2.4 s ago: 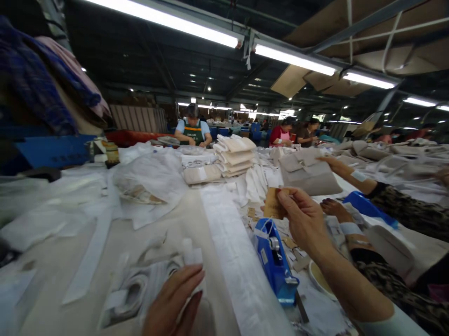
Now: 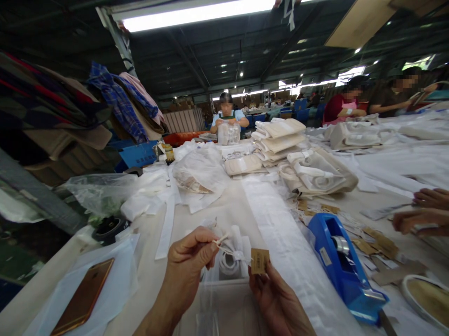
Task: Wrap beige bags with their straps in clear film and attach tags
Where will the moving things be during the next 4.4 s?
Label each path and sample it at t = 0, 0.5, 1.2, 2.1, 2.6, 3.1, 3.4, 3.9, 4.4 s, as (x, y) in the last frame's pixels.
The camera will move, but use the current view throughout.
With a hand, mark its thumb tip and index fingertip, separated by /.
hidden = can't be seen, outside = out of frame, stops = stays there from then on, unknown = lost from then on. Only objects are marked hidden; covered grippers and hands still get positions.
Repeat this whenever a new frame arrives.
brown paper tag with string: (260, 261) (260, 262) (265, 266) (263, 280) (266, 274) (266, 280) (261, 287) hidden hidden
left hand: (219, 245)/(217, 245) (218, 248)/(220, 246) (226, 255)/(231, 250) (220, 256)/(224, 249) (215, 253)/(220, 247) (210, 252)/(215, 245) (211, 251)/(216, 244) (254, 289)/(271, 286) (234, 265)/(241, 269)
right hand: (266, 264)/(262, 258) (269, 264)/(265, 265) (273, 265)/(271, 266) (274, 279)/(268, 269) (271, 280)/(268, 272) (269, 281)/(266, 293) (268, 283)/(266, 301) unknown

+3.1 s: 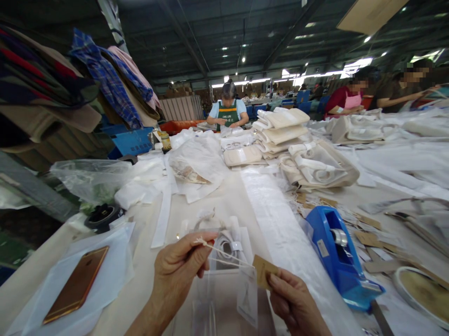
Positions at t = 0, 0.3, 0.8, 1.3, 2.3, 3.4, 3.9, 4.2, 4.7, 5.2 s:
brown paper tag with string: (267, 273) (261, 280) hidden hidden hidden (220, 216) (223, 230) (219, 228) (221, 239) (214, 255)
left hand: (208, 243)/(213, 237) (210, 243)/(215, 236) (257, 284)/(275, 282) (234, 257)/(240, 260) (214, 223)/(221, 225) (205, 222)/(211, 220) (216, 241)/(219, 223) (224, 241)/(226, 224) (219, 229)/(220, 218) (214, 250)/(217, 244)

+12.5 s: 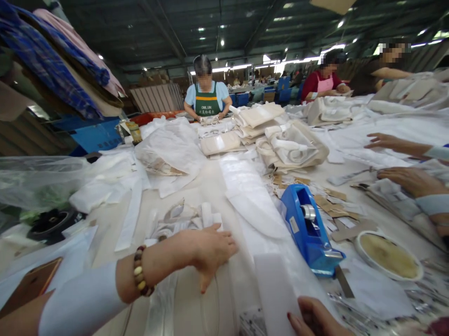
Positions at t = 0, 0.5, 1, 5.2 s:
beige bag with coiled straps: (186, 285) (190, 265) (195, 246) (172, 295)
white foam strip: hidden hidden (237, 277) (217, 260)

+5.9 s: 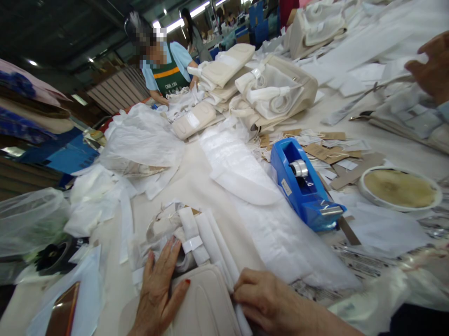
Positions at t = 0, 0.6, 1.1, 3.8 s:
beige bag with coiled straps: (188, 289) (188, 289) (188, 289) (202, 245)
white foam strip: (221, 257) (220, 246) (217, 232) (217, 232)
white foam strip: (246, 185) (246, 185) (246, 185) (198, 167)
left hand: (181, 276)/(177, 246) (182, 274)/(177, 248) (127, 293)/(116, 269) (179, 178)/(181, 181)
right hand: (243, 309)/(239, 318) (239, 299)/(232, 302) (223, 272)/(225, 238) (136, 286)/(131, 281)

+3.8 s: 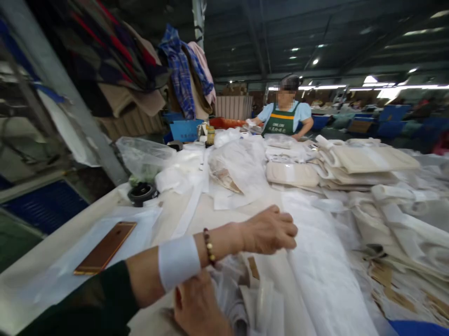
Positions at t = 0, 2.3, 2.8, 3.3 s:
beige bag with coiled straps: (228, 303) (212, 331) outside outside
white foam strip: (309, 250) outside outside (177, 313)
left hand: (285, 243)/(283, 248) (198, 273)/(208, 265) (184, 297)/(192, 276) outside/(172, 321)
right hand: (173, 292)/(173, 281) (175, 287)/(180, 282) (185, 295)/(184, 286) (183, 295)/(183, 289)

